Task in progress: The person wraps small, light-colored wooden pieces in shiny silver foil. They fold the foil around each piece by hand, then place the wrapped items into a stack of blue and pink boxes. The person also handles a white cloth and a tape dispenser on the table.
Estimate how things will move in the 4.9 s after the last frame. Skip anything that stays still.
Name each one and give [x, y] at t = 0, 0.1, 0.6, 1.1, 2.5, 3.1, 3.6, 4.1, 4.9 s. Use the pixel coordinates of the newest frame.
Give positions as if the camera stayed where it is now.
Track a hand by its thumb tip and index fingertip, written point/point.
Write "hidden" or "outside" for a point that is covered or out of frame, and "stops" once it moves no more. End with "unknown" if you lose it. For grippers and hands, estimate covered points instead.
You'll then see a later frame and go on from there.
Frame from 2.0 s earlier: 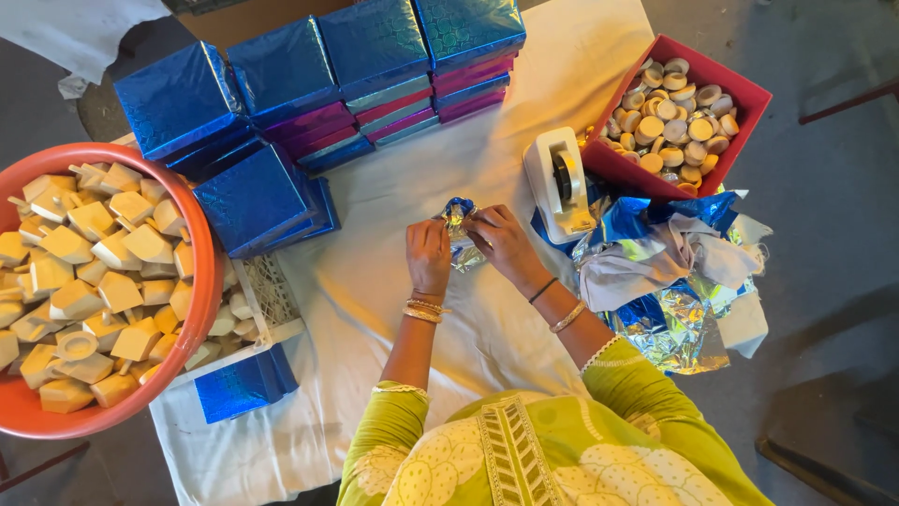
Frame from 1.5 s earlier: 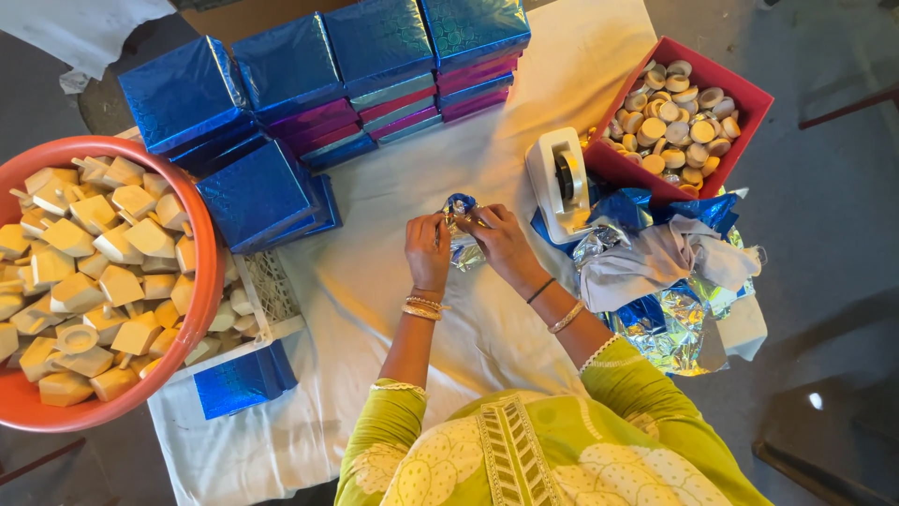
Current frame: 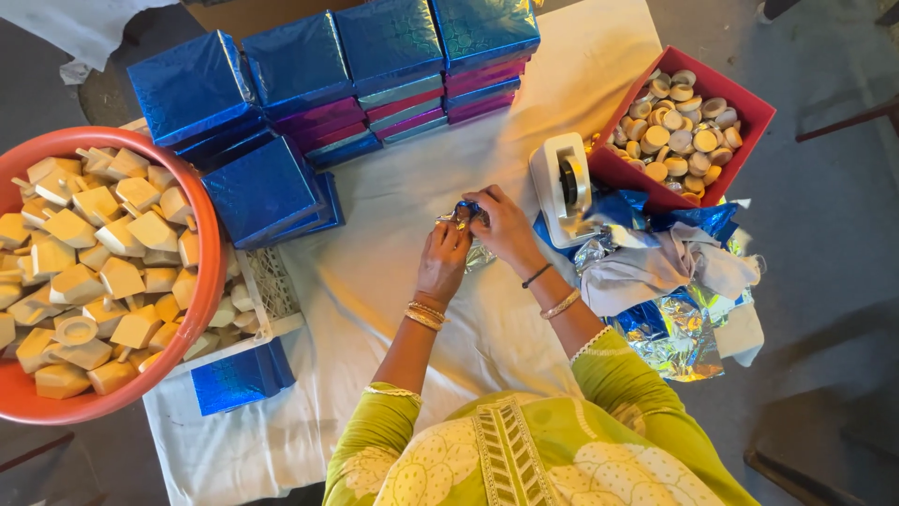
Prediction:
right hand: [475, 219]/[466, 196] [466, 214]/[464, 200] [496, 220]/[481, 203] [474, 220]/[469, 209] [483, 221]/[476, 217] [471, 225]/[475, 214] [476, 227]/[476, 222] [478, 236]/[474, 225] [478, 248]/[472, 226]

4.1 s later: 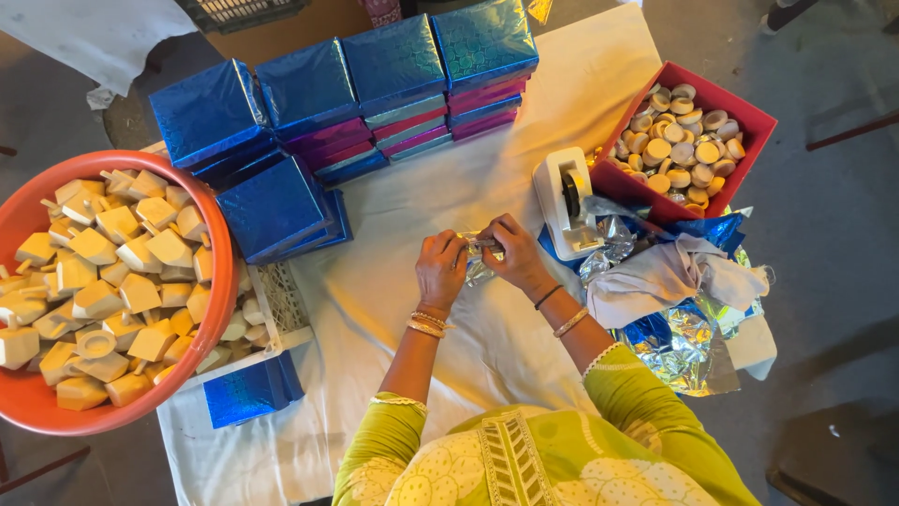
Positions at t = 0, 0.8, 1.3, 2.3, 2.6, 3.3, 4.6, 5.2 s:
left hand: [465, 250]/[465, 241] [460, 260]/[466, 241] [461, 254]/[465, 227] [474, 256]/[489, 235] [475, 255]/[489, 234] [472, 253]/[485, 232] [464, 256]/[476, 235] [462, 254]/[475, 235]
right hand: [485, 249]/[481, 238] [485, 261]/[479, 239] [495, 257]/[478, 236] [594, 230]/[599, 226] [593, 234]/[598, 231] [592, 245]/[608, 239] [482, 236]/[491, 231] [490, 241]/[500, 222]

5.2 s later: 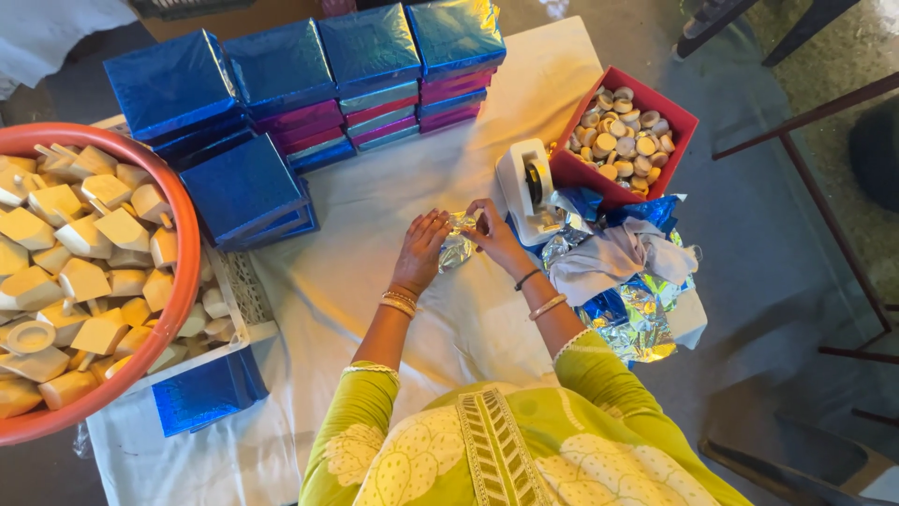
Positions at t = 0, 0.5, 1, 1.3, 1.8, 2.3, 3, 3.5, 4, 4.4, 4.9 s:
right hand: [462, 230]/[472, 212] [469, 234]/[462, 220] [543, 233]/[541, 224] [554, 215]/[555, 213] [555, 226]/[557, 223] [558, 231]/[560, 230] [555, 237]/[553, 239] [468, 238]/[471, 236] [441, 223]/[447, 218] stops

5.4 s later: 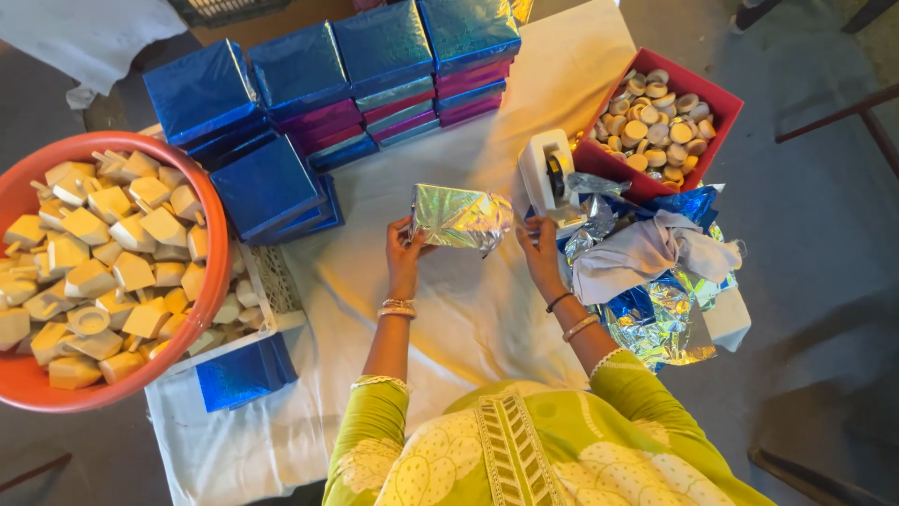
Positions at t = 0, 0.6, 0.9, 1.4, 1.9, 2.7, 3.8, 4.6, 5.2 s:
silver foil-wrapped packet: [459, 219] [457, 237] [476, 244] [460, 227] [470, 233] [467, 233] [455, 233] stops
left hand: [424, 231]/[414, 218] [436, 265]/[409, 254] [473, 262]/[443, 236] [462, 248]/[424, 222] [459, 235]/[444, 220] [455, 227]/[450, 226] [453, 229]/[448, 229] [436, 240]/[431, 239] [444, 240]/[442, 236]
right hand: [518, 230]/[528, 222] [477, 249]/[491, 236] [487, 249]/[497, 235] [471, 239]/[483, 201] [475, 230]/[472, 210] [474, 227]/[485, 211] [476, 235]/[469, 220] [472, 239]/[450, 232] [472, 239]/[453, 229]

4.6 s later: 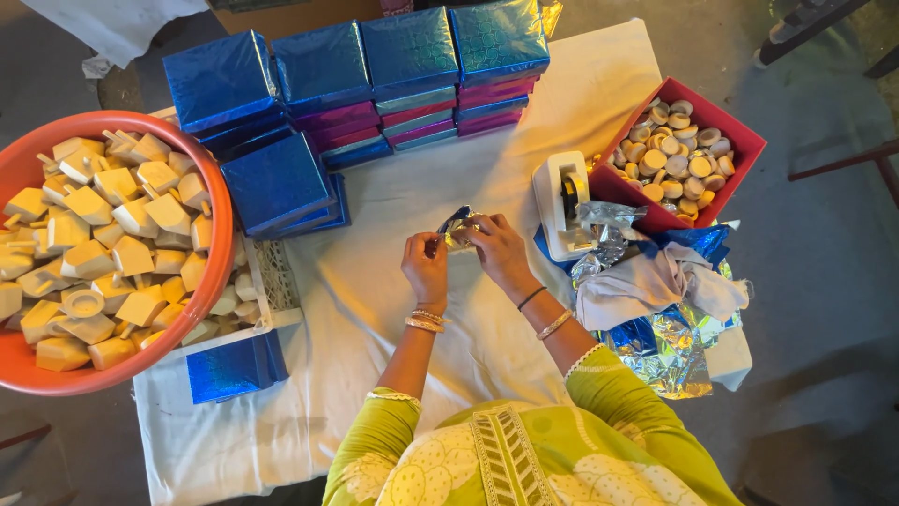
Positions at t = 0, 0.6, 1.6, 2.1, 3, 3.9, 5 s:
left hand: [442, 239]/[437, 237] [451, 239]/[449, 236] [464, 253]/[465, 235] [463, 254]/[467, 235] [451, 235]/[443, 212] [450, 240]/[458, 230] [462, 244]/[458, 229]
right hand: [479, 241]/[458, 232] [479, 241]/[461, 230] [479, 232]/[475, 219] [474, 229]/[477, 211] [473, 234]/[475, 221] [475, 236]/[473, 227] [480, 235]/[477, 221]

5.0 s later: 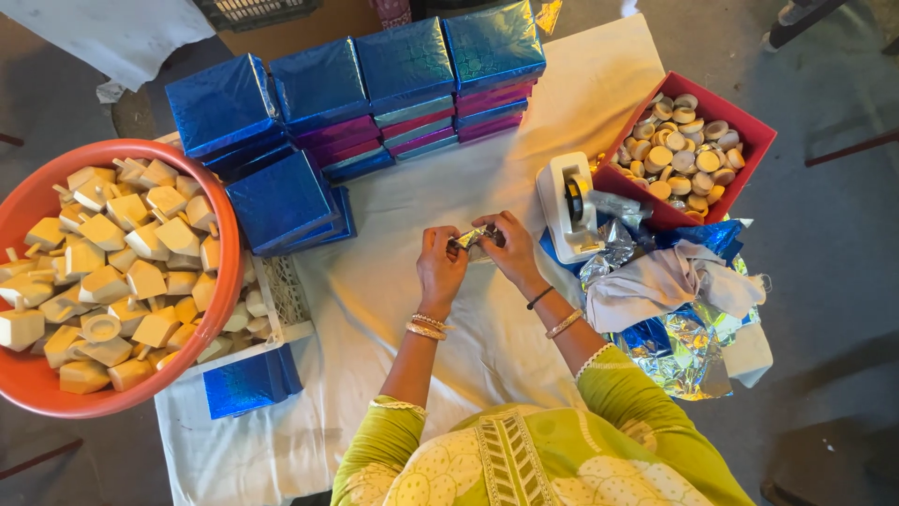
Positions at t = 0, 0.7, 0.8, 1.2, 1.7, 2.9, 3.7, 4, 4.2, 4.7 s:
left hand: [462, 249]/[458, 235] [471, 248]/[459, 236] [467, 249]/[460, 237] [465, 252]/[461, 248] [464, 254]/[464, 246] [461, 266]/[476, 245] stops
right hand: [480, 239]/[476, 226] [479, 241]/[480, 235] [480, 242]/[480, 236] [484, 250]/[485, 243] [481, 259]/[480, 248] [580, 232]/[583, 226] [594, 236]/[597, 237] [589, 251]/[590, 247] [585, 253]/[602, 247] [577, 258]/[579, 261]

